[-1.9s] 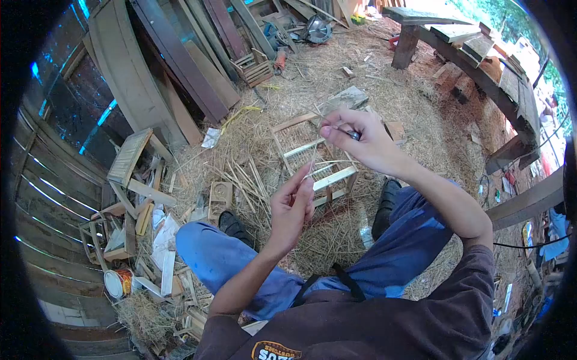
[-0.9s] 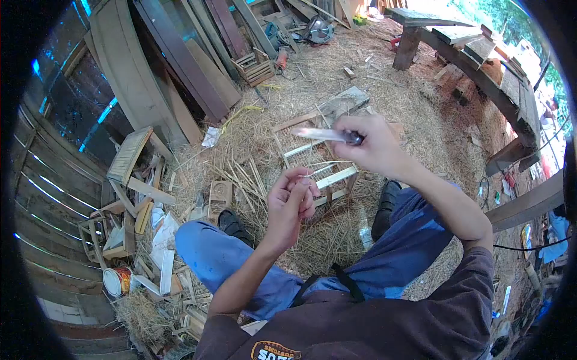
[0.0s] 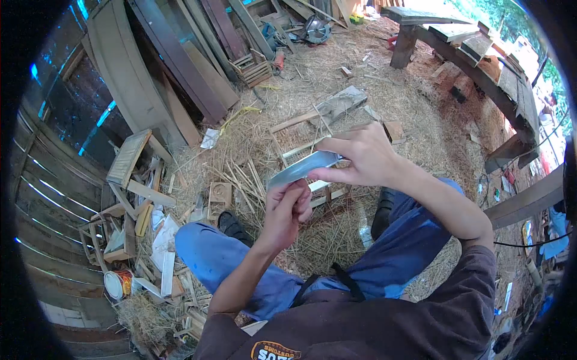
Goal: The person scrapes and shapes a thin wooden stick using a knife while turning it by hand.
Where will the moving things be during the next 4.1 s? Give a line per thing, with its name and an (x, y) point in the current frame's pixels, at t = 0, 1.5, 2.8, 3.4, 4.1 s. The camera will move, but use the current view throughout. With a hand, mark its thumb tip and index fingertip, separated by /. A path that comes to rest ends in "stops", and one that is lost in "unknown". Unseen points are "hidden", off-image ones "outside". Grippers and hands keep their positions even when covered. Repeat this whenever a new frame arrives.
knife with steel blade and dark handle: (313, 163) (313, 157) (313, 148) (311, 152) (307, 174)
left hand: (300, 187)/(307, 175) (301, 181)/(305, 164) stops
right hand: (316, 177)/(327, 152) (320, 159)/(334, 138) (319, 161)/(333, 144) (317, 165)/(332, 147) (312, 183)/(328, 160)

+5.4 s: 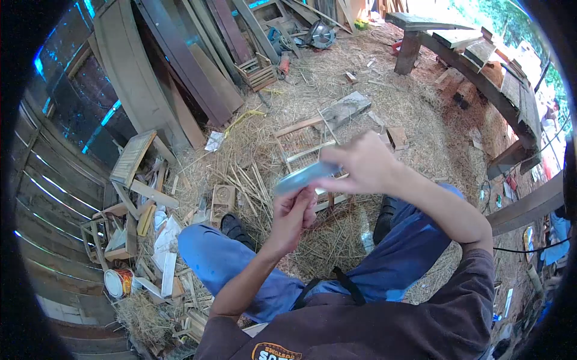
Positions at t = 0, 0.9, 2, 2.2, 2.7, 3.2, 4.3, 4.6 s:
knife with steel blade and dark handle: (316, 173) (326, 151) (323, 138) (316, 145) (308, 169) (309, 188) (312, 182) (308, 187)
thin wooden stick: (297, 171) hidden (323, 168) (320, 172) hidden hidden hidden hidden
left hand: (308, 191)/(315, 182) (299, 179)/(308, 170) (317, 194)/(319, 173) (314, 192)/(321, 173) (307, 184)/(317, 179) (310, 192)/(310, 179) (309, 191)/(307, 179) (311, 199)/(306, 179)
right hand: (319, 181)/(333, 158) (327, 165)/(345, 146) (329, 149)/(339, 133) (324, 156)/(323, 143) (315, 180)/(314, 166) (316, 200)/(325, 179) (318, 194)/(331, 172) (316, 199)/(325, 177)

